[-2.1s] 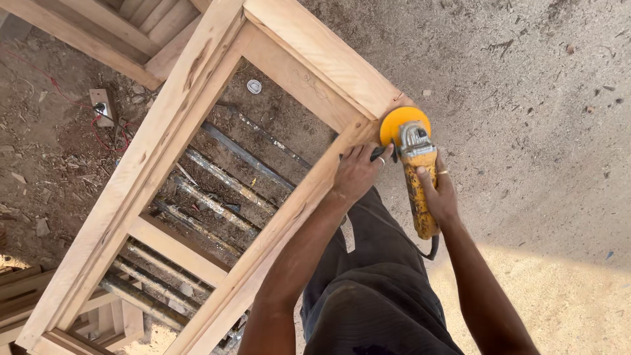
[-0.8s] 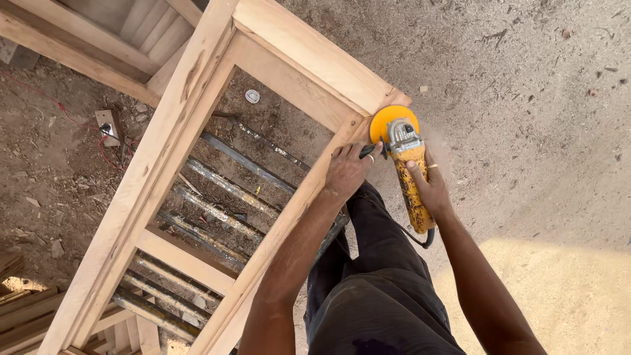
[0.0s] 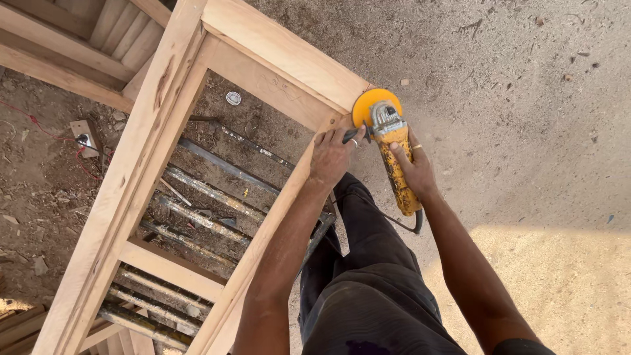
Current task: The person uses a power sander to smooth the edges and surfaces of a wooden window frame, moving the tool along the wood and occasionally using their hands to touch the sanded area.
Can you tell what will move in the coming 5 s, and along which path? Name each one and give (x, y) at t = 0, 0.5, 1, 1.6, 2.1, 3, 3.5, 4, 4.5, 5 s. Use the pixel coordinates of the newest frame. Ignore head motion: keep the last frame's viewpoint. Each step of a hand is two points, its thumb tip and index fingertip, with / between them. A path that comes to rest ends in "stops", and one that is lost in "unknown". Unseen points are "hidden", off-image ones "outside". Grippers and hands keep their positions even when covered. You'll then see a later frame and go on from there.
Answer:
yellow power sander: (391, 141) (375, 157) (314, 241) (280, 291) (372, 187) (420, 145) (410, 131) (325, 210) (430, 116) (396, 132)
left hand: (350, 142)/(364, 125) (334, 169)/(343, 150) (291, 266)/(288, 250) (275, 312)/(265, 304) (348, 219)/(344, 200) (381, 176)/(389, 151) (375, 165)/(378, 138) (317, 240)/(306, 229) (387, 142)/(395, 117) (360, 163)/(365, 135)
right hand: (391, 140)/(407, 118) (376, 162)/(387, 137) (317, 252)/(317, 221) (285, 311)/(276, 275) (377, 202)/(377, 163) (425, 154)/(431, 124) (414, 142)/(420, 113) (334, 222)/(325, 188) (435, 125)/(443, 96) (401, 138)/(400, 109)

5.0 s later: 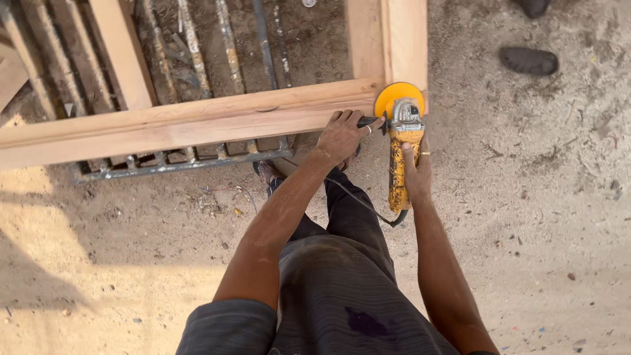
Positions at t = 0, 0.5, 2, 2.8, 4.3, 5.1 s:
yellow power sander: (405, 140) (249, 136) (7, 103) (27, 144) (188, 100) (65, 113)
left hand: (359, 137)/(384, 121) (219, 152)/(224, 131) (11, 130)/outside (37, 169)/(16, 157) (165, 114)/(164, 88) (61, 139)/(46, 119)
right hand: (406, 144)/(423, 128) (244, 143)/(266, 120) outside/(3, 82) (18, 148)/(32, 123) (188, 105)/(210, 85) (62, 119)/(73, 94)

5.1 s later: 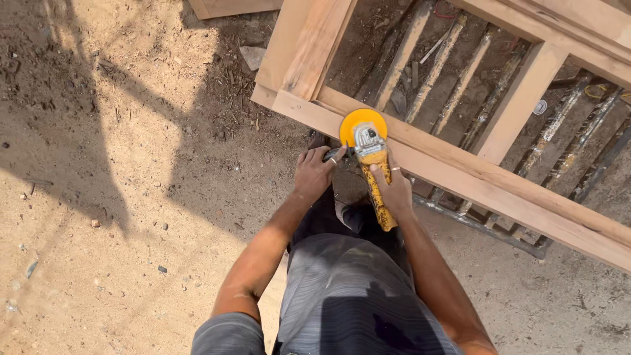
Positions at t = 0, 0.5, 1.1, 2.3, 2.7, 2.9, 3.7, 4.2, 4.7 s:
yellow power sander: (373, 161) (336, 78) outside outside outside outside outside outside outside
left hand: (332, 168)/(343, 149) (299, 94)/(307, 74) outside outside outside outside outside outside outside
right hand: (373, 168)/(389, 148) (337, 80)/(354, 67) outside outside outside outside outside outside outside

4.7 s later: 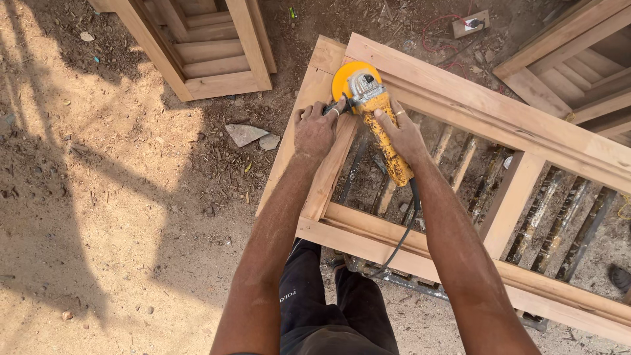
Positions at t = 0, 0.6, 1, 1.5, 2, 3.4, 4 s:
yellow power sander: (375, 108) (327, 168) (304, 206) (264, 275) (290, 253) (341, 137) (302, 202)
left hand: (335, 117)/(343, 101) (293, 186)/(298, 168) (273, 222)/(274, 206) (244, 301)/(237, 287) (262, 275)/(262, 260) (301, 147)/(309, 131) (267, 217)/(273, 201)
right hand: (378, 113)/(395, 97) (329, 179)/(340, 152) (304, 218)/(314, 185) (268, 290)/(279, 259) (292, 268)/(301, 235) (342, 141)/(359, 121) (304, 213)/(318, 185)

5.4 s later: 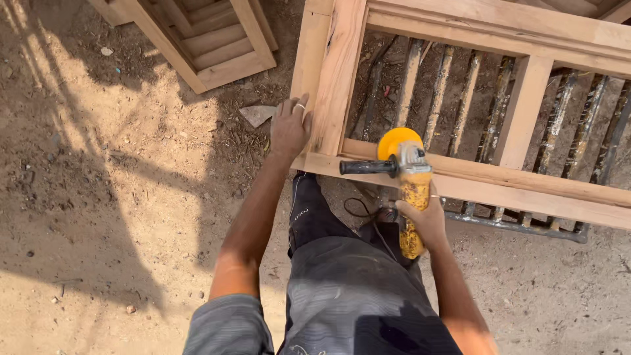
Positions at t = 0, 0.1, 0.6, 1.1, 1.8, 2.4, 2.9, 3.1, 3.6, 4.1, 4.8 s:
yellow power sander: (414, 184) (425, 201) (377, 302) (318, 312) (278, 205) (289, 219) (289, 218) (281, 221) (295, 168) (279, 212) (261, 257)
left hand: (312, 111)/(305, 93) (320, 105)/(315, 82) (324, 110)/(324, 83) (310, 157)/(322, 128) (258, 176)/(271, 167) (280, 189)/(297, 194) (286, 188)/(299, 197) (277, 186)/(292, 200) (286, 131)/(301, 144) (270, 178)/(286, 191) (254, 224)/(271, 238)
right hand: (398, 207)/(420, 183) (404, 214)/(424, 200) (363, 299)/(383, 299) (307, 306)/(323, 310) (253, 207)/(292, 216) (268, 214)/(304, 233) (269, 209)/(298, 231) (263, 211)/(291, 233) (279, 162)/(308, 182) (275, 214)/(291, 224) (255, 259)/(265, 265)

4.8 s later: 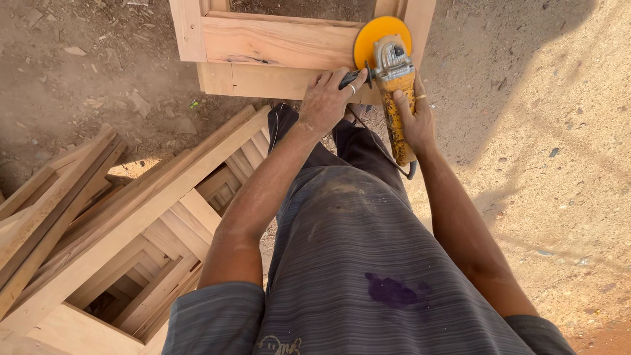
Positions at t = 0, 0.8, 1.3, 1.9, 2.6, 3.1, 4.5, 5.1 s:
yellow power sander: (395, 86) (371, 98) (205, 37) outside outside (334, 65) outside outside
left hand: (345, 103)/(364, 74) (327, 100)/(346, 85) (184, 75)/(176, 47) outside (180, 10)/outside (285, 85)/(301, 58) outside outside
right hand: (397, 96)/(413, 73) (373, 109)/(387, 88) (200, 42)/(211, 6) outside outside (335, 75)/(354, 48) outside unknown

